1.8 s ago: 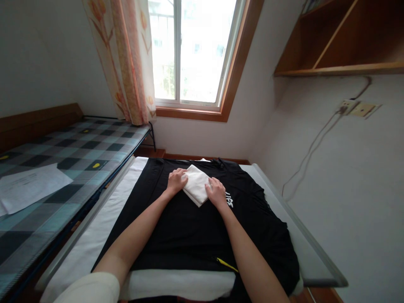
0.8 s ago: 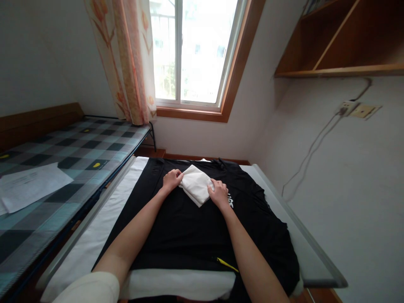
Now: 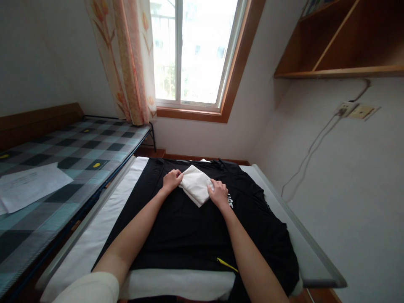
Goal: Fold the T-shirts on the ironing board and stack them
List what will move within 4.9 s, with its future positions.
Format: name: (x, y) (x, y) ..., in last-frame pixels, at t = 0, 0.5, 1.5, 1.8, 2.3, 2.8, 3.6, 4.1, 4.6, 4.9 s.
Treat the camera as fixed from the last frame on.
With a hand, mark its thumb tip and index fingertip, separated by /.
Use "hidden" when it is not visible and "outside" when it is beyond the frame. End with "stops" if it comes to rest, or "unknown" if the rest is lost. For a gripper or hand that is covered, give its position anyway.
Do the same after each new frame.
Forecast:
folded white T-shirt: (196, 185) (197, 185) (199, 182) (199, 182) (198, 182) (199, 182) (198, 184) (198, 182) (199, 179) (212, 182)
left hand: (183, 175)/(181, 177) (181, 172)/(181, 174) (178, 186)/(181, 183) (178, 186)/(181, 183) (178, 179)/(180, 179) (182, 178)/(183, 179) (200, 192)/(201, 183) (198, 204)/(203, 198) (208, 199)/(211, 194) (193, 175)/(193, 174)
right hand: (209, 186)/(210, 180) (213, 184)/(216, 183) (193, 195)/(194, 191) (194, 195)/(194, 191) (196, 199)/(192, 190) (195, 192)/(193, 192) (212, 185)/(215, 185) (211, 182)/(213, 181) (209, 184)/(212, 179) (226, 182)/(225, 174)

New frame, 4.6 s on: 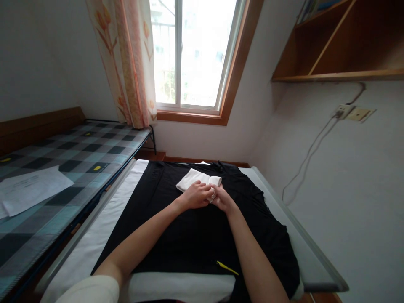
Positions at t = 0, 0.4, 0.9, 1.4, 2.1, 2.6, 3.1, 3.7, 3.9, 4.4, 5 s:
folded white T-shirt: (199, 182) (212, 185) (245, 167) (253, 171) (262, 177) stops
left hand: (208, 201)/(210, 197) (193, 177)/(193, 176) (179, 183)/(178, 175) (179, 183)/(178, 175) unknown
right hand: (208, 186)/(212, 181) (225, 184)/(224, 176) (254, 158)/(248, 152) unknown

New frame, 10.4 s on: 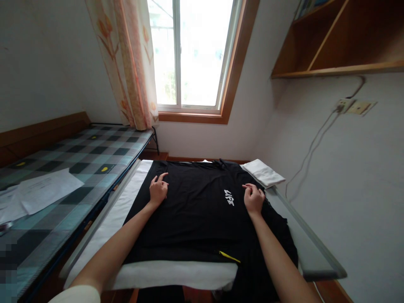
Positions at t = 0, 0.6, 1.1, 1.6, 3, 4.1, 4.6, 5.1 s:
black T-shirt with LIFE print: (202, 211) (202, 211) (202, 211) (202, 211) (201, 210) (196, 190) stops
unfolded white T-shirt: (177, 274) (177, 274) (177, 274) (177, 274) (173, 269) (171, 223) (171, 220) (173, 220)
left hand: (164, 182)/(167, 173) (165, 196)/(163, 185) (163, 191)/(157, 180) (162, 189)/(157, 179) (157, 196)/(148, 184) (158, 177)/(150, 168) (158, 175)/(153, 166) (166, 182)/(167, 173)
right hand: (248, 189)/(245, 185) (232, 198)/(233, 189) (231, 195)/(232, 186) (231, 195)/(232, 187) (231, 196)/(238, 187) (219, 176)/(227, 171) (220, 176)/(226, 171) (222, 181)/(226, 174)

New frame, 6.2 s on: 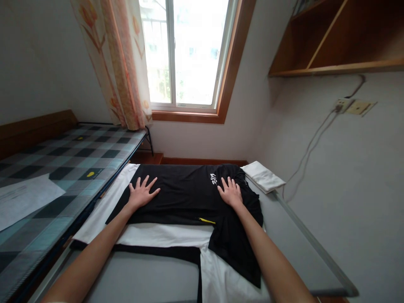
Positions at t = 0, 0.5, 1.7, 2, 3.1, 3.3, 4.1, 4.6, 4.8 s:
left hand: (159, 190)/(155, 178) (157, 192)/(154, 180) (193, 216)/(198, 208) (214, 230)/(225, 223) (207, 194)/(208, 194) (206, 196)/(207, 184) (209, 196)/(210, 192) (207, 195)/(208, 191) (205, 193)/(206, 188)
right hand: (219, 187)/(223, 178) (219, 189)/(223, 180) (255, 186)/(251, 185) (253, 186)/(249, 185) (256, 184)/(252, 184) (250, 183)/(247, 184) (231, 192)/(227, 190) (239, 187)/(238, 184) (233, 190)/(232, 185)

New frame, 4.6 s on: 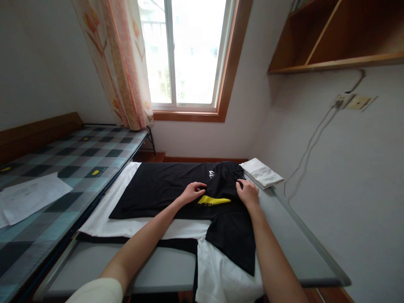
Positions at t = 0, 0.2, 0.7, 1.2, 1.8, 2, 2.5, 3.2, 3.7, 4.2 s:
left hand: (205, 191)/(207, 187) (204, 189)/(205, 184) (202, 189)/(201, 182) (208, 198)/(206, 182) (212, 216)/(215, 210) (212, 206)/(214, 204) (216, 214)/(221, 199) (215, 203)/(215, 193) (213, 203)/(214, 193) (218, 214)/(214, 195)
right hand: (237, 183)/(236, 181) (231, 186)/(230, 181) (240, 188)/(244, 192) (240, 185)/(242, 188) (242, 192)/(245, 194) (238, 187)/(238, 183) (221, 192)/(224, 181) (218, 189)/(214, 184) (221, 190)/(219, 181) (223, 189)/(223, 181)

